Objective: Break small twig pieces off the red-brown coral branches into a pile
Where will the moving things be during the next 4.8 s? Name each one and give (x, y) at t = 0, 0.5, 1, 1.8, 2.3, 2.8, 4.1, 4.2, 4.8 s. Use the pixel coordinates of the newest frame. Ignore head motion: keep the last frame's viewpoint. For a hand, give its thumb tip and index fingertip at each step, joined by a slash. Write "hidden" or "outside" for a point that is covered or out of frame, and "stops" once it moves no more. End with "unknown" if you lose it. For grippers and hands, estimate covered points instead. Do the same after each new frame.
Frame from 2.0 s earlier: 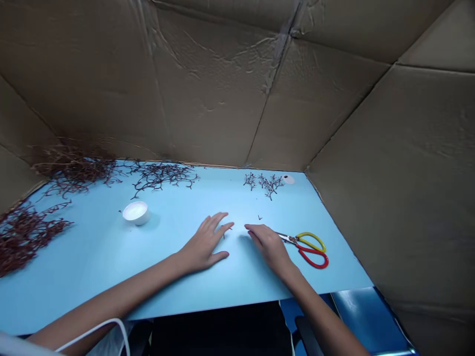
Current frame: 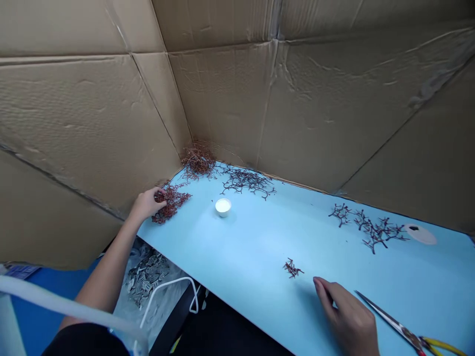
large red-brown coral branch bunch: hidden (180, 166) (307, 210) (369, 222) (359, 233) (339, 233) (339, 229) (345, 228) (374, 229)
right hand: (317, 285)/(315, 283) (327, 263)/(323, 261) (310, 205)/(309, 197) (384, 231)/(416, 229) (385, 247)/(404, 242) (355, 240)/(381, 237) (361, 239)/(383, 238) (368, 240)/(389, 238) (415, 234)/(404, 230)

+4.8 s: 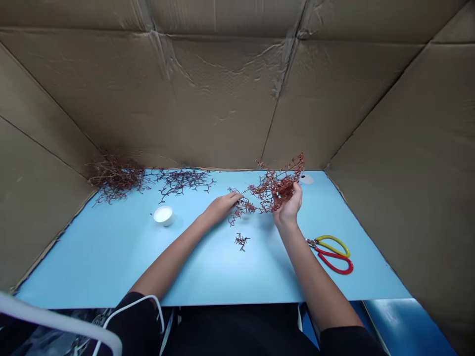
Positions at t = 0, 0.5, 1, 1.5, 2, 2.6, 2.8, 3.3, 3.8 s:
large red-brown coral branch bunch: (279, 188) (365, 191) (306, 227) (301, 223) stops
small red-brown coral sprig: (242, 207) (234, 215) (230, 217) (239, 223) (245, 222) (253, 235) stops
left hand: (232, 206)/(246, 200) (221, 200)/(236, 196) (219, 209)/(229, 202) (224, 212)/(232, 205) (249, 227)/(249, 214) (254, 228)/(251, 238) (244, 221)/(240, 232) (247, 227)/(247, 236) (250, 233)/(250, 241)
right hand: (296, 183)/(293, 183) (325, 190)/(321, 188) (308, 219)/(313, 213) (236, 224)/(238, 229) (244, 217)/(247, 220) (251, 234)/(254, 238) (258, 235)/(262, 239) (253, 232)/(259, 236) (253, 236)/(259, 239)

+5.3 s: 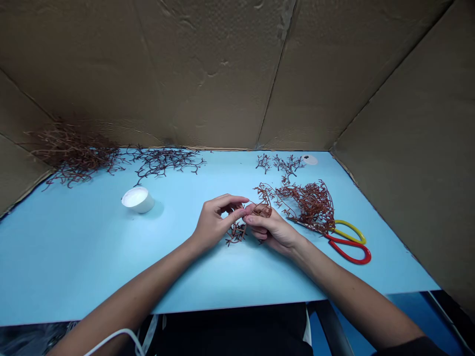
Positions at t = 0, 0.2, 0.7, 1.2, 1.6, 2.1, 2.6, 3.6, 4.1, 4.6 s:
small red-brown coral sprig: (257, 212) (264, 208) (264, 209) (271, 216) (274, 209) (267, 209) (268, 208) (254, 204) (254, 207) (258, 211)
left hand: (248, 209)/(249, 204) (249, 211)/(248, 211) (249, 211)/(243, 215) (254, 210)/(243, 218) (246, 208)/(242, 214) (248, 222)/(246, 228) (252, 225)/(254, 202) (228, 188)/(243, 206) (243, 198)/(241, 208) (252, 205)/(244, 216)
right hand: (246, 219)/(248, 215) (249, 210)/(250, 209) (245, 211)/(246, 217) (254, 213)/(251, 221) (258, 201)/(259, 207) (251, 198)/(251, 207) (250, 201)/(250, 207) (248, 205)/(248, 210) (246, 204)/(248, 215) (242, 211)/(249, 224)

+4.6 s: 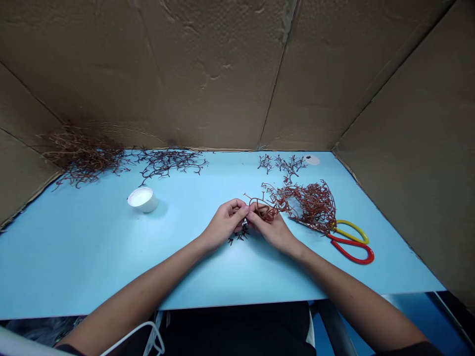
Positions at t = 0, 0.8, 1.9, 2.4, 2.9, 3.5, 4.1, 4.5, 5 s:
small red-brown coral sprig: (260, 211) (262, 210) (266, 204) (265, 206) (260, 209) (244, 212) (249, 213) (252, 212) (254, 224)
left hand: (253, 205)/(247, 215) (259, 219)/(250, 237) (250, 228)/(243, 236) (249, 227)/(241, 231) (239, 221)/(232, 209) (253, 217)/(250, 202) (253, 215)/(249, 204) (252, 212)/(252, 207) (260, 227)/(244, 238)
right hand: (244, 210)/(251, 223) (251, 211)/(252, 227) (253, 205)/(264, 221) (248, 206)/(261, 225) (246, 227)/(265, 239) (249, 212)/(251, 217) (247, 219)/(255, 208) (246, 213)/(246, 212) (246, 221)/(252, 230)

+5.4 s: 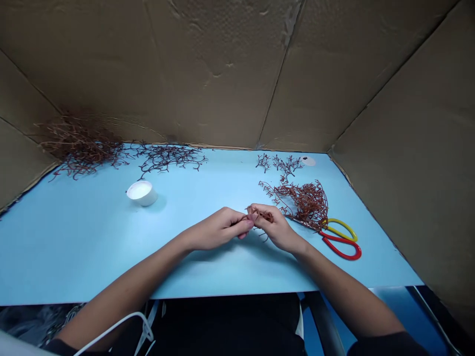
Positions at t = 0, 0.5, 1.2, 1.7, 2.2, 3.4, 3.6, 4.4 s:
small red-brown coral sprig: (258, 218) (269, 234) (265, 215) (262, 225) (259, 229) (273, 244) (267, 246) (279, 219)
left hand: (256, 223)/(240, 239) (257, 250)/(217, 254) (248, 228)/(241, 229) (246, 212)/(244, 197) (243, 205)/(243, 210) (250, 226)/(232, 239) (242, 231)/(221, 242) (238, 213)/(226, 230)
right hand: (247, 214)/(254, 226) (271, 229)/(281, 240) (251, 204)/(249, 214) (247, 214)/(250, 207) (245, 206)/(246, 216) (258, 220)/(279, 236) (256, 227)/(278, 242) (272, 197)/(290, 218)

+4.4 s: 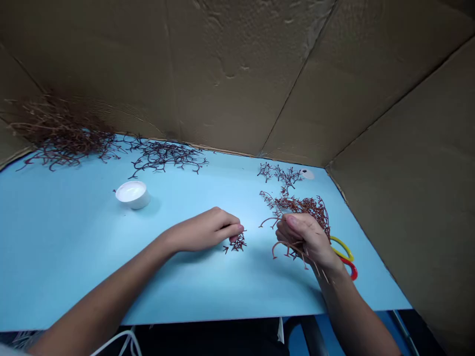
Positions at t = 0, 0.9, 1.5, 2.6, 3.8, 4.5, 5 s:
small red-brown coral sprig: (289, 241) (258, 227) (247, 224) (226, 221) (239, 229) (227, 229) (209, 218)
left hand: (243, 229)/(229, 247) (260, 222)/(254, 224) (263, 220)/(248, 223) (241, 204)/(218, 224) (266, 233)/(233, 246) (243, 229)/(221, 255) (225, 217)/(202, 238)
right hand: (284, 216)/(298, 239) (252, 222)/(244, 216) (248, 237)/(251, 250) (240, 236)/(235, 230) (252, 233)/(253, 250) (241, 231)/(247, 251) (247, 220)/(254, 239)

